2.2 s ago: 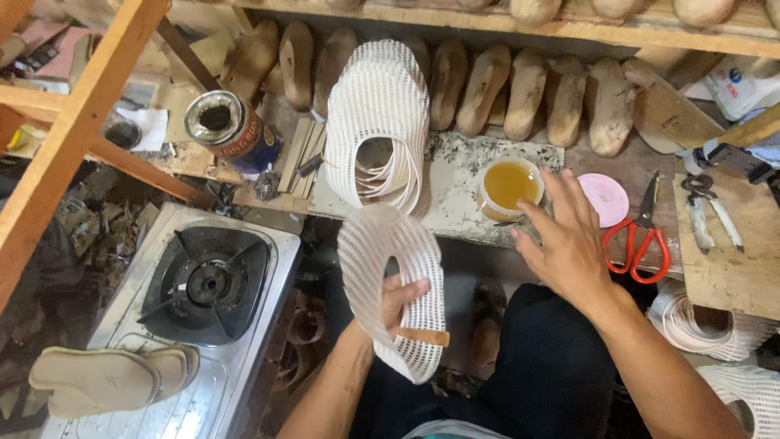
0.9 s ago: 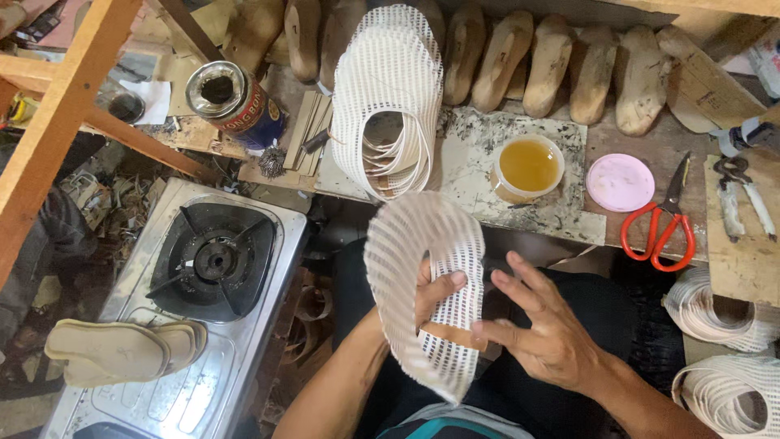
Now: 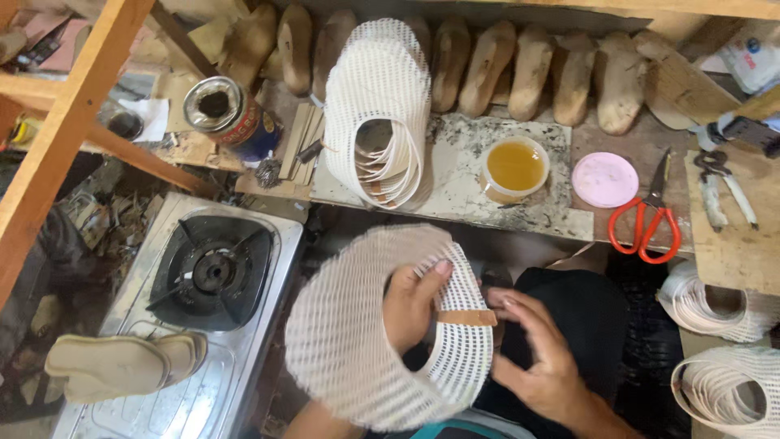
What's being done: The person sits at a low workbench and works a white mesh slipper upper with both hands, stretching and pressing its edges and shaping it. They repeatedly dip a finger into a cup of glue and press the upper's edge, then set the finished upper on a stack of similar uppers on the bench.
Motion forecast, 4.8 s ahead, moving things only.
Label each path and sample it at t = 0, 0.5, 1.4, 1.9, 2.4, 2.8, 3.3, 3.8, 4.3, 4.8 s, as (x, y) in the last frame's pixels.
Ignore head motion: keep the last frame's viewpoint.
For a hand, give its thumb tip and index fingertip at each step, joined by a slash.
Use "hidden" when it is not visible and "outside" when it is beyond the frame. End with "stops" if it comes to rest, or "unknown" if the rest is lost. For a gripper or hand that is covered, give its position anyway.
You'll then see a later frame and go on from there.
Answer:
white mesh shoe upper with tan heel tab: (378, 329) (509, 304) (751, 195) hidden hidden hidden (640, 141) stops
white mesh shoe upper with tan heel tab and loose strip: (378, 107) (378, 107) (378, 107) (378, 107) (378, 107) (378, 107) (440, 88) (488, 206) (474, 259) (553, 264)
white mesh shoe upper: hidden hidden hidden hidden hidden hidden hidden (493, 78) (493, 78) (509, 60)
left hand: (446, 265)/(462, 269) (523, 314)/(534, 305) (469, 214)/(465, 193) unknown
right hand: (485, 357)/(508, 301) (546, 381)/(576, 330) (653, 244)/(673, 256) (606, 170)/(626, 173) (588, 241)/(609, 232) (616, 260)/(639, 239) (649, 215)/(672, 181) (561, 209)/(564, 178) (593, 202)/(617, 161) (608, 234)/(639, 192)

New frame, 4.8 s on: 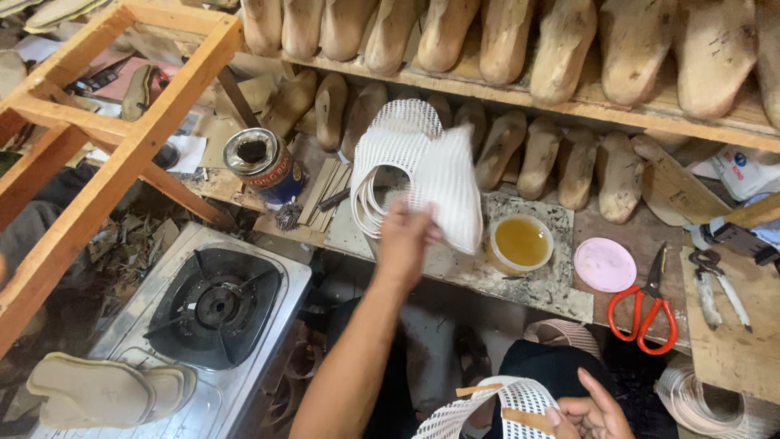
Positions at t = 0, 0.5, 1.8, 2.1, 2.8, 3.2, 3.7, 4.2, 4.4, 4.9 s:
white mesh shoe upper with tan heel tab and loose strip: (494, 409) (474, 394) (433, 368) (465, 341) (378, 385) (358, 381) (406, 401) (417, 412) (413, 406) (368, 406)
white mesh shoe upper: (447, 189) (402, 178) (397, 147) (386, 168) stops
left hand: (433, 208)/(427, 200) (379, 270)/(361, 245) (402, 216)/(398, 202) (402, 247)/(391, 221) (436, 360)/(448, 357) (422, 358)/(434, 361) (433, 342)/(443, 342) (439, 355)/(453, 351) (439, 349)/(454, 356) (422, 363)/(434, 369)
right hand: (547, 401)/(584, 355) (531, 381)/(564, 335) (517, 345)/(540, 305) (505, 324)/(521, 290) (530, 311)/(542, 288) (511, 287)/(527, 259) (486, 376)/(473, 347) (493, 384)/(467, 363) (488, 377)/(466, 365) (499, 291)/(514, 255)

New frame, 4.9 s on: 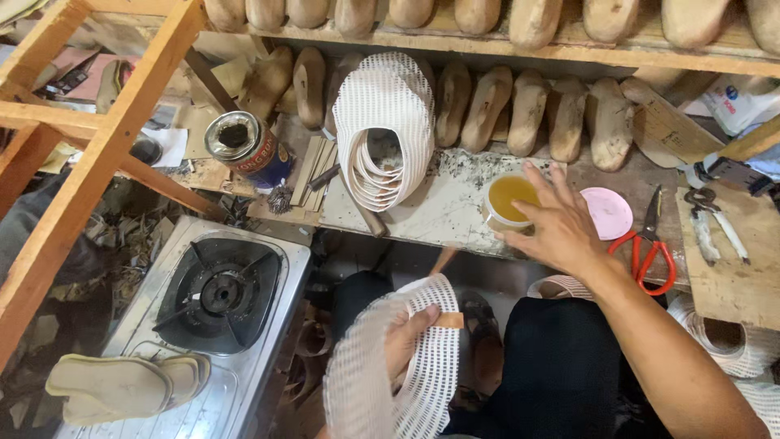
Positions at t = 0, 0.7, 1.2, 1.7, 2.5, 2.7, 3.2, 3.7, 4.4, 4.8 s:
white mesh shoe upper with tan heel tab and loose strip: (388, 363) (401, 341) (440, 347) (421, 349) (373, 350) (397, 349) (440, 342) (424, 336) (389, 340) (414, 338)
left hand: (435, 310)/(447, 315) (443, 291)/(456, 289) (456, 292)/(472, 295) (447, 288)/(467, 286) (398, 285)/(412, 274) (401, 278)/(416, 269) (448, 289)/(462, 271) (429, 271)/(445, 260) (397, 272)/(409, 272) (430, 272)/(446, 270)
right hand: (504, 237)/(515, 201) (510, 287)/(498, 272) (505, 316)/(480, 298) (501, 311)/(479, 302) (503, 229)/(516, 200) (510, 231)/(518, 223) (486, 301)/(463, 277) (492, 308)/(467, 295) (505, 229)/(511, 217) (475, 304)/(449, 280)

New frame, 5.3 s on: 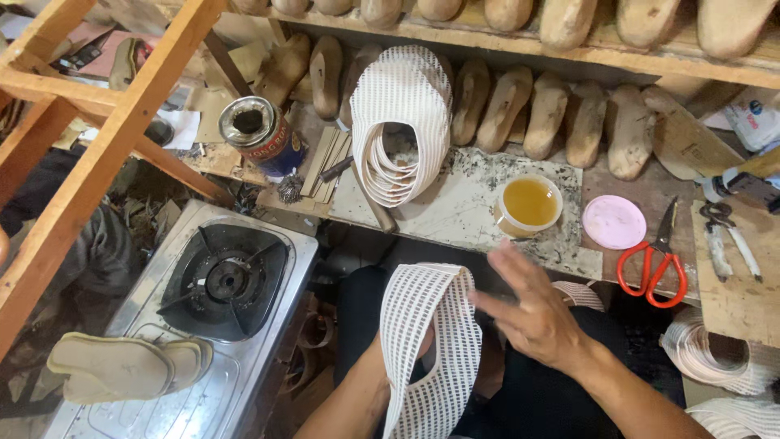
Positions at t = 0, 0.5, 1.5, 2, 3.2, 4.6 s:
white mesh shoe upper with tan heel tab and loose strip: (430, 348) (429, 348) (428, 343) (419, 339) (410, 329) (435, 342)
left hand: (434, 285)/(448, 277) (448, 287)/(465, 293) (451, 293)/(467, 288) (433, 281)/(450, 277) (435, 284)/(448, 293) (471, 311)/(487, 315)
right hand: (498, 312)/(473, 295) (486, 295)/(484, 256) (491, 311)/(473, 283) (502, 322)/(478, 305) (526, 240)/(536, 231) (504, 308)/(478, 288)

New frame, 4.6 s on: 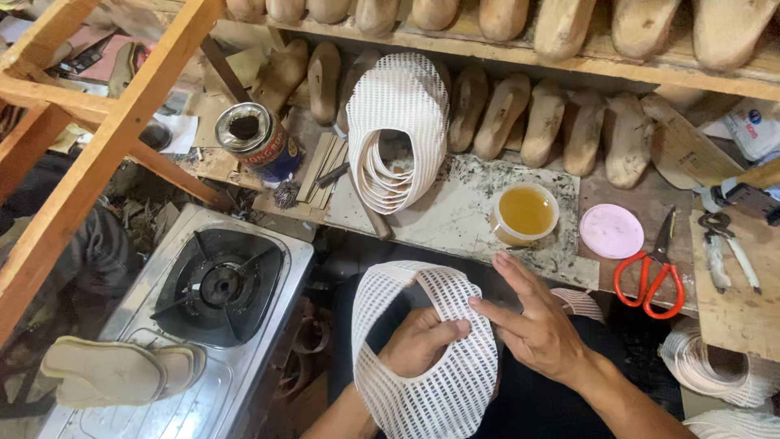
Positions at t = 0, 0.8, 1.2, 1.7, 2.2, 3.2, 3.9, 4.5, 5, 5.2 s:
white mesh shoe upper with tan heel tab and loose strip: (427, 356) (400, 347) (398, 357) (399, 354) (408, 373) (397, 357) (399, 357) (408, 372) (403, 358) (405, 358)
left hand: (463, 325)/(480, 329) (434, 304)/(451, 314) (425, 330)/(440, 344) (426, 319)/(444, 328) (442, 338)/(461, 344) (431, 340)/(448, 337) (434, 346)/(456, 335) (447, 364)/(467, 351) (440, 340)/(461, 332) (440, 333)/(460, 329)
right hand: (498, 322)/(471, 302) (474, 347)/(469, 297) (501, 249)/(515, 215) (489, 348)/(474, 319) (493, 339)/(471, 314) (493, 266)/(501, 241) (496, 358)/(476, 335) (503, 356)/(481, 347) (500, 347)/(485, 338) (498, 348)/(486, 331)

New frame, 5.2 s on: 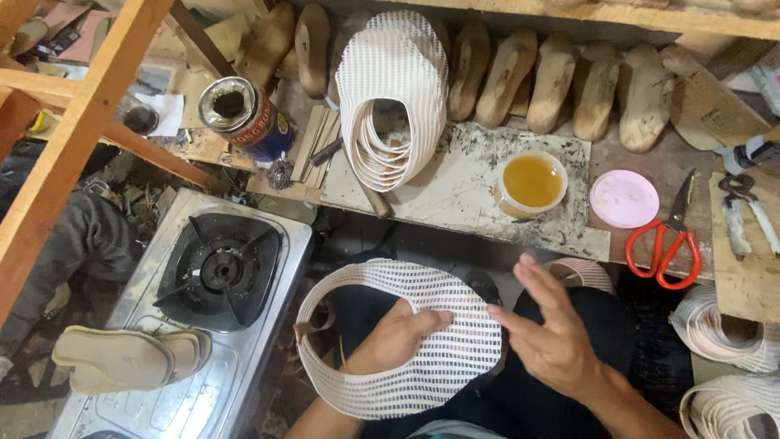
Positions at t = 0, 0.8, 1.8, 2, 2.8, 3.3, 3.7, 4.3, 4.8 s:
white mesh shoe upper with tan heel tab and loose strip: (408, 341) (385, 325) (405, 336) (404, 338) (411, 320) (429, 324) (422, 331) (425, 331) (424, 325)
left hand: (444, 315)/(465, 310) (413, 281)/(424, 274) (431, 299)/(451, 285) (431, 298)/(451, 289) (418, 271)/(428, 263) (442, 296)/(457, 266) (435, 311)/(458, 267) (440, 307)/(454, 279) (440, 293)/(451, 268)
right hand: (506, 327)/(492, 312) (510, 216)/(526, 184) (501, 280)/(475, 261) (496, 283)/(465, 265) (517, 217)/(528, 201) (487, 276)/(466, 255) (497, 283)/(467, 268) (502, 285)/(482, 270) (502, 290)/(479, 285)

